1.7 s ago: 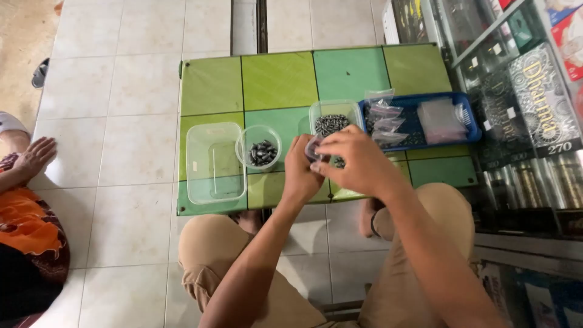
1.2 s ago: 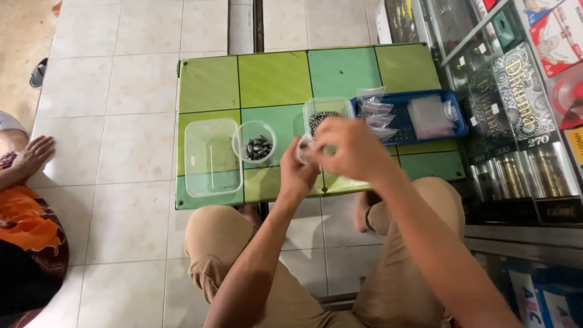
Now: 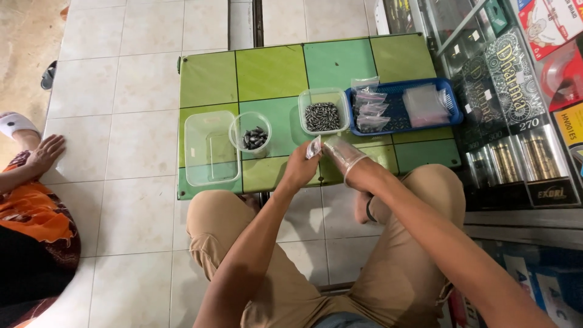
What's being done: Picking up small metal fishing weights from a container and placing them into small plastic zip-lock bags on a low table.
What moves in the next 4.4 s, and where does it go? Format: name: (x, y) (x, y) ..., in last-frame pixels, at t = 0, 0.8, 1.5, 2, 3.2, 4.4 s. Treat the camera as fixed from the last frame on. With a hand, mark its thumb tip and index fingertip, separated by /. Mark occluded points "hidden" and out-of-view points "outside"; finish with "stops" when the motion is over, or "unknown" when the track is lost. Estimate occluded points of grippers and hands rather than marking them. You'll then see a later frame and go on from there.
tall clear plastic cup: (343, 155) (342, 155) (338, 153) (340, 153) (348, 144) (337, 139)
left hand: (316, 151)/(322, 145) (314, 153)/(320, 145) (312, 150)/(317, 140) (313, 151)/(318, 141) (318, 152)/(325, 147) (320, 144)/(326, 126)
right hand: (340, 164)/(331, 148) (332, 150)/(328, 147) (327, 161)/(322, 150) (326, 162)/(321, 148) (341, 159)/(334, 158) (349, 149)/(346, 154)

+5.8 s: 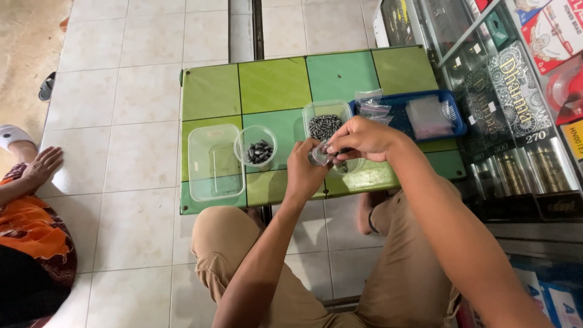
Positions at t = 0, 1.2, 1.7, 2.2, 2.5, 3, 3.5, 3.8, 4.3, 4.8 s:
handful of small metal fishing weights: (343, 151) hidden (338, 139) (332, 140) (329, 141) (332, 140) (335, 139) (338, 138) (332, 140) hidden
left hand: (334, 161)/(324, 150) (331, 150)/(324, 146) (331, 152)/(323, 147) (329, 152)/(322, 146) stops
right hand: (331, 150)/(329, 149) (330, 140)/(327, 136) (331, 131)/(326, 133) (322, 141)/(323, 137) (327, 135)/(324, 135) (325, 141)/(323, 135) (333, 135)/(323, 134) (335, 131)/(323, 130) (330, 134)/(325, 134) (326, 139)/(323, 135)

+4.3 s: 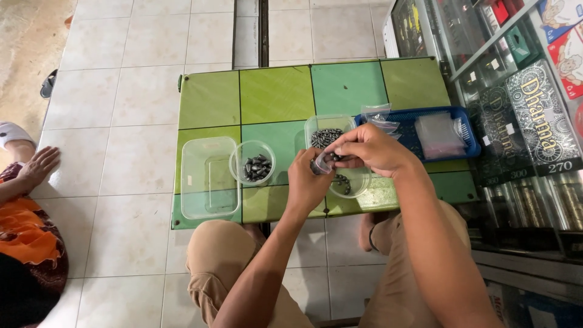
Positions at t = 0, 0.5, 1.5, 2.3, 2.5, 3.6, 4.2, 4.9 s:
small zip-lock bag: (322, 164) (321, 163) (322, 163) (320, 165) (319, 163) (312, 197) (325, 183) (323, 181)
tall clear plastic cup: (348, 181) (348, 181) (348, 181) (348, 181) (348, 181) (363, 190) (355, 191) (356, 193)
left hand: (332, 168)/(328, 161) (332, 167)/(327, 161) (329, 166)/(327, 161) (332, 168)/(326, 162) (330, 167)/(326, 161) (322, 208)/(316, 195) (329, 185)/(333, 179) (328, 184)/(331, 182)
right hand: (337, 151)/(331, 150) (332, 156)/(328, 151) (337, 155)/(326, 144) (327, 160)/(326, 150) (322, 158)/(324, 156) (358, 195)/(355, 186) (361, 206)/(350, 186) (345, 198)/(339, 178)

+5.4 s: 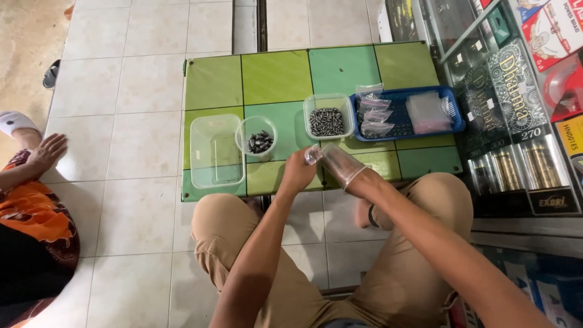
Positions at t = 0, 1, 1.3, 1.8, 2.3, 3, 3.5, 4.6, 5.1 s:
small zip-lock bag: (312, 155) (310, 151) (310, 152) (309, 150) (316, 153) (318, 151) (310, 147) stops
tall clear plastic cup: (342, 165) (341, 157) (340, 157) (341, 155) (335, 147) (332, 147) stops
left hand: (314, 157)/(318, 151) (315, 155)/(319, 150) (315, 154)/(319, 150) (310, 154)/(314, 154) (321, 154)/(322, 135) (317, 147)/(321, 136) (321, 142)/(314, 137) (314, 144)/(311, 141) (316, 147)/(312, 143)
right hand: (324, 159)/(325, 163) (325, 160)/(315, 153) (323, 155)/(326, 154) (317, 152)/(321, 159) (323, 161)/(328, 156) (337, 160)/(339, 161) (330, 147)/(328, 147) (324, 135)/(318, 130) (325, 132)/(314, 122)

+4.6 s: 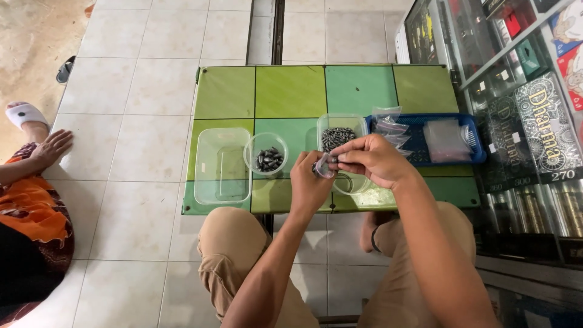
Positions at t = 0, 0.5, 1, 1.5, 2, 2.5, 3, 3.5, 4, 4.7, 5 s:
small zip-lock bag: (323, 166) (324, 168) (323, 165) (313, 161) (331, 163) (330, 158) (330, 155) (328, 155) (316, 159) (312, 171) (314, 176)
tall clear plastic cup: (350, 178) (350, 178) (350, 178) (366, 150) (355, 111) (349, 110) (346, 108) (345, 110) (357, 119) (303, 139) (303, 137)
left hand: (332, 166)/(329, 163) (333, 170)/(329, 166) (333, 170)/(327, 165) (331, 177)/(320, 156) (345, 170)/(333, 157) (345, 165)/(328, 148) (344, 157)/(329, 148) (346, 156)/(330, 147) (331, 160)/(319, 147) (331, 181)/(320, 165) (312, 171)/(319, 156)
right hand: (342, 157)/(335, 151) (345, 155)/(332, 143) (359, 156)/(358, 135) (387, 141)/(385, 129) (364, 134)/(380, 129) (353, 142)/(369, 140) (346, 146)/(359, 145) (344, 148)/(356, 149) (383, 124)/(393, 118) (321, 141)/(324, 129) (336, 140)/(337, 147)

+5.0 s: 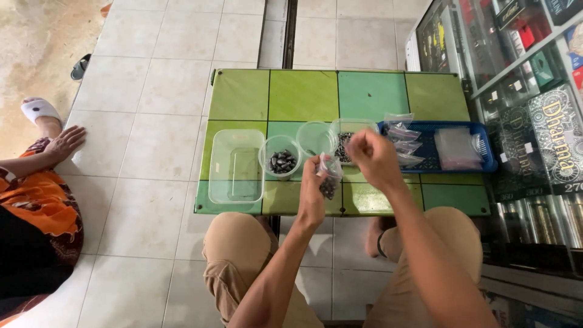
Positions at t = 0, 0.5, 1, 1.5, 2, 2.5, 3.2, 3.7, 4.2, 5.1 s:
small zip-lock bag: (329, 177) (360, 172) (416, 150) (407, 137) (408, 135) (407, 137) (394, 135) (387, 138) stops
tall clear plastic cup: (315, 140) (315, 140) (315, 140) (315, 140) (315, 140) (315, 140) (315, 140) (315, 140) (265, 112) (252, 145)
empty clear rectangular container: (237, 166) (237, 166) (237, 166) (237, 166) (237, 166) (237, 166) (237, 166) (237, 166) (234, 168) (249, 165)
left hand: (325, 172)/(332, 157) (349, 159)/(356, 166) (383, 178)/(374, 160) (395, 189)/(395, 182) (387, 188)/(386, 182) (371, 185)/(370, 180) (376, 185)/(376, 179) (297, 172)/(300, 170) (219, 172)/(199, 153) (218, 176)/(220, 152)
right hand: (349, 142)/(350, 149) (371, 170)/(372, 158) (436, 145)/(426, 141) (418, 134)/(411, 133) (414, 136)/(414, 122) (417, 139)/(417, 134) (394, 146)/(394, 133) (307, 164)/(302, 118) (266, 141)/(268, 82) (283, 180)/(288, 136)

